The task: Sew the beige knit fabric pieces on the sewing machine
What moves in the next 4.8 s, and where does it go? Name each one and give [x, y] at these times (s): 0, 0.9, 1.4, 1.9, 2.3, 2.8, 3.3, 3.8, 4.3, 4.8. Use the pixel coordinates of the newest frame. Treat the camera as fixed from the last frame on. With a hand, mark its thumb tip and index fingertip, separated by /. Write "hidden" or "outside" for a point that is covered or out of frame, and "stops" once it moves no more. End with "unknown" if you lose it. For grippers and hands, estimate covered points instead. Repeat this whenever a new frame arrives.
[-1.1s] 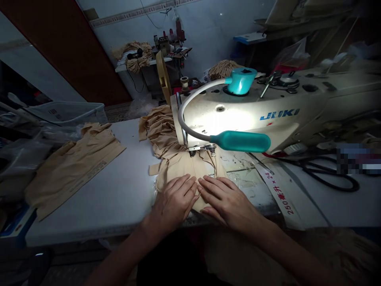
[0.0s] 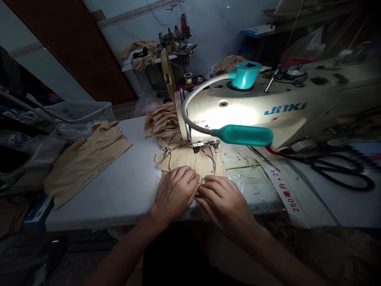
beige knit fabric piece: [192, 165] [197, 177] [191, 175] [198, 180] [198, 178] [197, 178] [196, 179] [199, 172] [194, 167] [196, 167]
left hand: [198, 184]/[201, 178] [193, 177]/[192, 177] [183, 184]/[177, 187] [198, 168]/[194, 167] [196, 164]/[194, 167] [194, 164]/[192, 165] [194, 169]/[197, 170] [195, 180]/[200, 170] [198, 184]/[200, 172] [196, 182]/[202, 174]
right hand: [204, 196]/[198, 189] [202, 160]/[200, 160] [203, 191]/[206, 189] [203, 160]/[198, 160] [203, 159]/[199, 158] [201, 157]/[199, 157] [205, 180]/[204, 178] [208, 188]/[206, 182] [201, 190]/[199, 175] [200, 184]/[197, 172]

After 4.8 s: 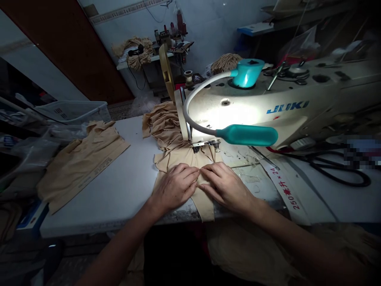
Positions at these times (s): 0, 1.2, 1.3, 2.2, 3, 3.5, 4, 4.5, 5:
beige knit fabric piece: [196, 167] [195, 171] [194, 170] [194, 161] [191, 167] [187, 173] [190, 173] [185, 171] [189, 171]
left hand: [197, 182]/[203, 174] [191, 166]/[198, 158] [191, 164]/[198, 156] [190, 152]/[187, 150] [192, 173]/[194, 159] [194, 171]/[197, 159] [194, 169]/[197, 157] [199, 178]/[199, 171] [195, 167]/[200, 166]
right hand: [201, 184]/[198, 172] [199, 174]/[196, 159] [199, 172]/[196, 158] [220, 161]/[208, 152] [220, 162]/[207, 156] [206, 166]/[200, 163] [205, 163]/[204, 162] [206, 171]/[205, 173] [207, 170]/[207, 173]

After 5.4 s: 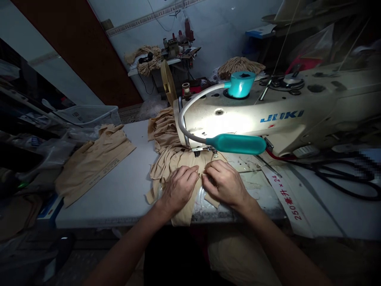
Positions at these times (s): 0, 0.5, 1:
left hand: [195, 179]/[201, 175] [198, 179]/[203, 170] [194, 171]/[200, 164]
right hand: [206, 175]/[205, 177] [206, 175]/[204, 176] [206, 174]/[200, 168]

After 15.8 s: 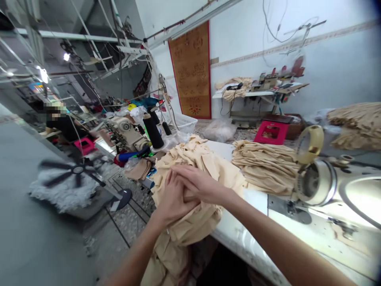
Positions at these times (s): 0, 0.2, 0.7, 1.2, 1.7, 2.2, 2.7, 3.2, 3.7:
beige fabric tie strip: hidden hidden [195, 188] [184, 174] [181, 157] [197, 185] [195, 189] stops
left hand: [197, 196]/[191, 171] [190, 199]/[192, 181] [179, 203]/[180, 186] [175, 170]/[174, 171] [160, 130]/[158, 136] [199, 200]/[199, 190] [196, 233]/[202, 231] [189, 235]/[190, 221] [194, 185]/[196, 180]
right hand: [182, 178]/[171, 170] [188, 163]/[187, 156] [215, 164]/[222, 158] [203, 186]/[197, 181] [207, 179]/[202, 178] [215, 198]/[211, 191] [227, 195]/[228, 194] [229, 196]/[231, 194] [232, 200]/[231, 197]

